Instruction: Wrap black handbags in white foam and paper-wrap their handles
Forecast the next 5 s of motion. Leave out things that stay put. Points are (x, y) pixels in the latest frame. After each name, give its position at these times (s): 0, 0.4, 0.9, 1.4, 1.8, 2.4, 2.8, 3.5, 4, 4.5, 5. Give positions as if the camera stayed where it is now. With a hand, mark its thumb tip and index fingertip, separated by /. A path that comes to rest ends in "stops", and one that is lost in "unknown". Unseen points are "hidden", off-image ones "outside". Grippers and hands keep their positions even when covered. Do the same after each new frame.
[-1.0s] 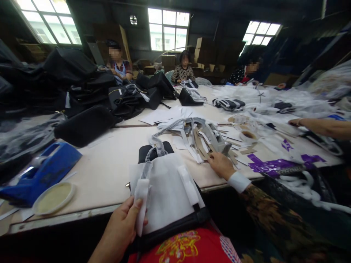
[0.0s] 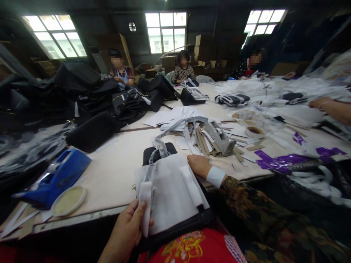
foam-wrapped handbag strap: (145, 204) (146, 203) (146, 203) (145, 203) (141, 204) (141, 206) (145, 204) (146, 208) (140, 212) (141, 212) (143, 211)
white and brown paper strip: (202, 175) (202, 169) (206, 171) (205, 176) (181, 203) (171, 209) (163, 206) (165, 207) (160, 207) (160, 207) (156, 207)
left hand: (150, 200)/(150, 202) (151, 200)/(149, 202) (150, 199)/(148, 202) (148, 198)/(150, 205) (140, 200)/(142, 203) (141, 203)/(144, 203) (144, 200)/(144, 196) (143, 205)/(139, 196) (139, 206)/(141, 203) (140, 207)/(145, 204) (142, 207)/(147, 208)
right hand: (187, 162)/(188, 164) (191, 157)/(193, 160) (196, 153)/(198, 152) (189, 162)/(184, 148) (163, 195)/(159, 200) (151, 204)/(149, 211) (158, 201)/(163, 208) (150, 201)/(153, 209) (142, 207)/(148, 210) (148, 209)/(154, 214) (146, 207)/(146, 214)

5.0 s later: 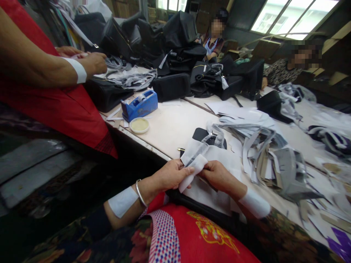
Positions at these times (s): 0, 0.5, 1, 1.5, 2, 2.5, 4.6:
white and brown paper strip: (202, 178) (200, 175) (192, 171) (191, 166) (190, 168) (190, 170) (194, 165)
right hand: (195, 171)/(190, 174) (211, 183)/(201, 182) (190, 166)/(189, 170) (195, 166)/(186, 159) (189, 164)/(190, 167) (193, 178)/(190, 169) (304, 197)/(305, 204)

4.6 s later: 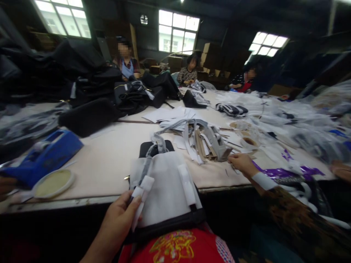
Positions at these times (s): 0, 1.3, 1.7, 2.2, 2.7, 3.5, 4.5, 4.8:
foam-wrapped handbag strap: (141, 197) (146, 197) (141, 198) (135, 198) (134, 205) (141, 197) stops
long wrapped black handbag strap: (181, 122) (181, 122) (181, 122) (181, 122) (181, 122) (181, 122) (172, 126) (164, 123)
white and brown paper strip: (138, 192) (148, 193) (142, 192) (138, 191) (136, 194) (132, 198) stops
left hand: (145, 195)/(143, 191) (143, 204)/(145, 199) (138, 200)/(142, 199) (127, 198)/(134, 200) (142, 210)/(143, 199) (133, 201)/(129, 189) (162, 124)/(163, 127) (168, 121)/(165, 121)
right hand: (227, 157)/(229, 161) (148, 205)/(151, 208) (143, 201)/(144, 199) (141, 194)/(138, 197) (133, 203)/(126, 201) (194, 182)/(190, 175) (201, 181)/(196, 176) (194, 148)/(188, 150)

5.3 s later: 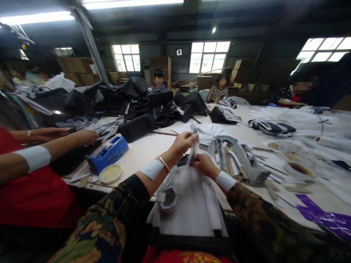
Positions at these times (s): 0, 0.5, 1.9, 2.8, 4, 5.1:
long wrapped black handbag strap: (195, 142) (195, 143) (259, 109) (254, 103) (202, 147) (193, 154)
left hand: (196, 135)/(195, 138) (192, 153)/(192, 156) (190, 156)/(190, 158) (198, 136)/(198, 143) (213, 152)/(210, 155) (197, 135)/(199, 139)
right hand: (192, 163)/(189, 163) (194, 159)/(189, 156) (334, 44)/(319, 48) outside/(313, 47) (208, 147)/(200, 139) (206, 168)/(199, 181)

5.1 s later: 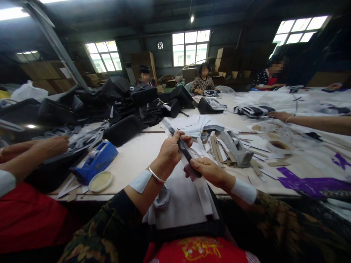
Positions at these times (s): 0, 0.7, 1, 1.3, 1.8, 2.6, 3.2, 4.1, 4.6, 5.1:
long wrapped black handbag strap: (182, 148) (178, 144) (180, 138) (182, 145) (170, 146) (185, 153) (180, 155) (178, 155) (183, 156) (176, 155)
left hand: (179, 129)/(181, 132) (153, 93)/(159, 97) (163, 89)/(172, 99) (195, 150)/(192, 157) (181, 159)/(185, 161) (189, 173)/(186, 177) unknown
right hand: (189, 160)/(186, 173) (194, 172)/(205, 181) (197, 174)/(208, 183) (190, 167)/(201, 177) (189, 155)/(186, 169) (190, 169)/(189, 174) (182, 173)/(189, 180) (181, 177)/(185, 182) (187, 174)/(192, 181) (183, 179)/(188, 187)

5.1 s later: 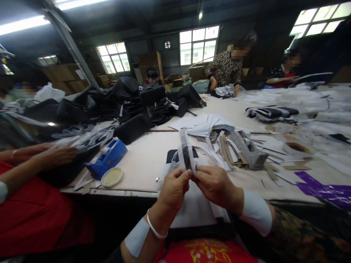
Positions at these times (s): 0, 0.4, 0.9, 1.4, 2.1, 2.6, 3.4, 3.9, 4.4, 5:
long wrapped black handbag strap: (186, 153) (191, 161) (193, 162) (190, 162) (193, 166) (192, 168) (193, 169) (194, 172) stops
left hand: (192, 171)/(187, 179) (199, 184)/(202, 185) (196, 178)/(195, 183) (193, 170)/(190, 178) (195, 167)/(191, 174) (198, 175)/(198, 179) (201, 173)/(202, 178) (197, 183)/(200, 188) (197, 183)/(198, 188) (197, 184)/(199, 191)
right hand: (194, 178)/(199, 187) (198, 171)/(205, 177) (198, 177)/(203, 182) (194, 177)/(199, 183) (195, 175)/(198, 180) (194, 163)/(201, 174) (196, 161)/(203, 171) (186, 159)/(190, 161) (195, 158)/(190, 158) (195, 159)/(194, 161)

